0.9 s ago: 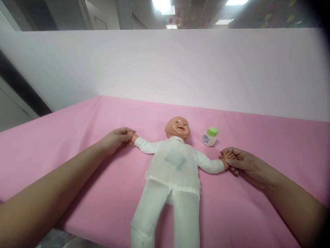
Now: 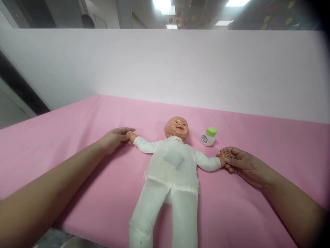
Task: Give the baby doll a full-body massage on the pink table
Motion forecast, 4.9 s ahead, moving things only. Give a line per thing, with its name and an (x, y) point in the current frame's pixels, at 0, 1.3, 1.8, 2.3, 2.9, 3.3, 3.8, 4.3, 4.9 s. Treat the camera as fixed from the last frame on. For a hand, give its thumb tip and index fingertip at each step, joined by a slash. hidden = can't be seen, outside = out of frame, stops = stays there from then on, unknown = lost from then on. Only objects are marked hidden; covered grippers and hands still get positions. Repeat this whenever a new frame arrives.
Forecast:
left hand: (133, 135)/(135, 131) (133, 133)/(135, 135) (139, 144)/(143, 135) (144, 140)/(144, 136) (152, 149)/(152, 143) (142, 133)/(141, 136) (153, 162)/(163, 153) (142, 133)/(141, 134) (154, 166)/(167, 158)
right hand: (225, 157)/(221, 153) (223, 153)/(226, 162) (228, 146)/(222, 144) (212, 154)/(215, 148) (206, 159)/(205, 144) (221, 143)/(221, 142) (200, 178)/(182, 171) (223, 143)/(221, 144) (196, 182)/(183, 171)

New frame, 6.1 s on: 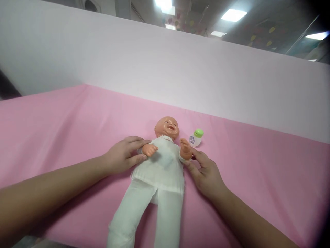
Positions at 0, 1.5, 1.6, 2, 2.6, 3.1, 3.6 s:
left hand: (145, 156)/(152, 143) (140, 154)/(149, 145) (139, 157)/(153, 150) (142, 155)/(146, 145) (133, 134)/(132, 132) (144, 160)/(154, 152) (135, 136)/(135, 136)
right hand: (186, 161)/(184, 147) (188, 169)/(187, 157) (183, 178)/(175, 168) (191, 164)/(190, 150) (207, 147)/(208, 143) (183, 176)/(174, 165) (199, 151)/(196, 148)

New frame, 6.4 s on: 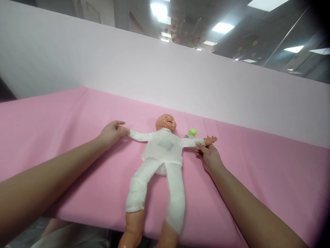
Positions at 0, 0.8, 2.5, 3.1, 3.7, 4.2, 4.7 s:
baby doll in white outfit: (163, 152) (164, 148) (163, 145) (162, 147) (163, 146) (164, 143) (166, 146)
left hand: (130, 131)/(126, 125) (149, 180)/(167, 164) (159, 169)/(169, 157) (161, 163)/(168, 158) (163, 172)/(173, 163) (154, 166)/(163, 162) (157, 176)/(168, 171)
right hand: (197, 142)/(200, 141) (200, 138)/(200, 137) (179, 149)/(176, 137) (172, 150)/(166, 138) (179, 136)/(181, 129) (197, 136)/(198, 138) (198, 135)/(201, 140)

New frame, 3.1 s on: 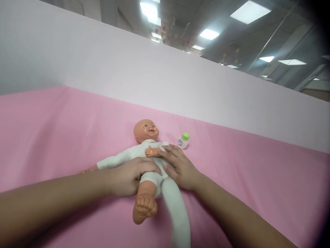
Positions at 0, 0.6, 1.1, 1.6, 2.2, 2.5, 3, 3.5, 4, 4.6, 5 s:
baby doll in white outfit: (154, 164) (155, 163) (156, 157) stops
left hand: (152, 188)/(161, 181) (156, 206)/(168, 193) (143, 196)/(155, 191) (148, 213)/(162, 204) (150, 206)/(170, 195) (145, 170)/(158, 153) (148, 164)/(161, 154) (154, 217)/(173, 207) (145, 166)/(158, 155) (144, 163)/(157, 153) (153, 205)/(172, 191)
right hand: (166, 166)/(159, 152) (174, 148)/(176, 139) (192, 145)/(193, 147) (193, 143)/(195, 149) (198, 139)/(197, 139) (178, 148)/(177, 138) (170, 151)/(168, 142) (192, 142)/(194, 142) (187, 142)/(194, 134) (177, 148)/(175, 139) (193, 143)/(196, 140)

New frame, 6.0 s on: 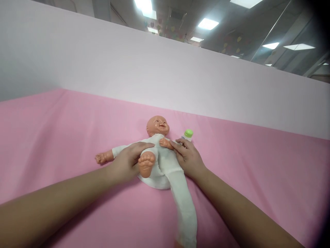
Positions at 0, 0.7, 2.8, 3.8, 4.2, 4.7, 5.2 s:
left hand: (149, 161)/(156, 147) (154, 205)/(176, 201) (149, 188)/(173, 181) (155, 195)/(175, 191) (153, 196)/(174, 194) (150, 196)/(172, 191) (147, 161)/(157, 154)
right hand: (177, 150)/(170, 142) (197, 140)/(201, 133) unknown

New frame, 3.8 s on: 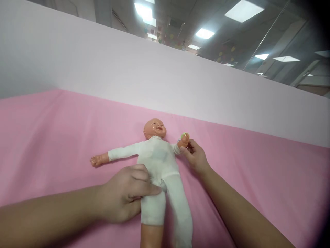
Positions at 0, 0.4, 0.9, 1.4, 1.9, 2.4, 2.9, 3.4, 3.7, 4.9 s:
baby doll in white outfit: (157, 161) (157, 162) (157, 162) (158, 162) (159, 162) (157, 162) (155, 161) (152, 157) (151, 156) (154, 159)
left hand: (152, 198)/(172, 194) (149, 199)/(170, 196) (147, 199)/(168, 194) (145, 164)/(154, 157) (151, 190)/(166, 182) (149, 213)/(158, 211) (148, 180)/(150, 181) (144, 154)/(136, 156) (142, 152)/(139, 139) (140, 157)/(145, 147)
right hand: (182, 147)/(182, 143) (190, 143)/(193, 145) (193, 141)/(198, 136) (171, 154)/(163, 145) (184, 145)/(190, 133) (192, 146)/(194, 138) (173, 161)/(166, 160) (170, 172)/(158, 160) (166, 186)/(155, 161) (171, 163)/(164, 152)

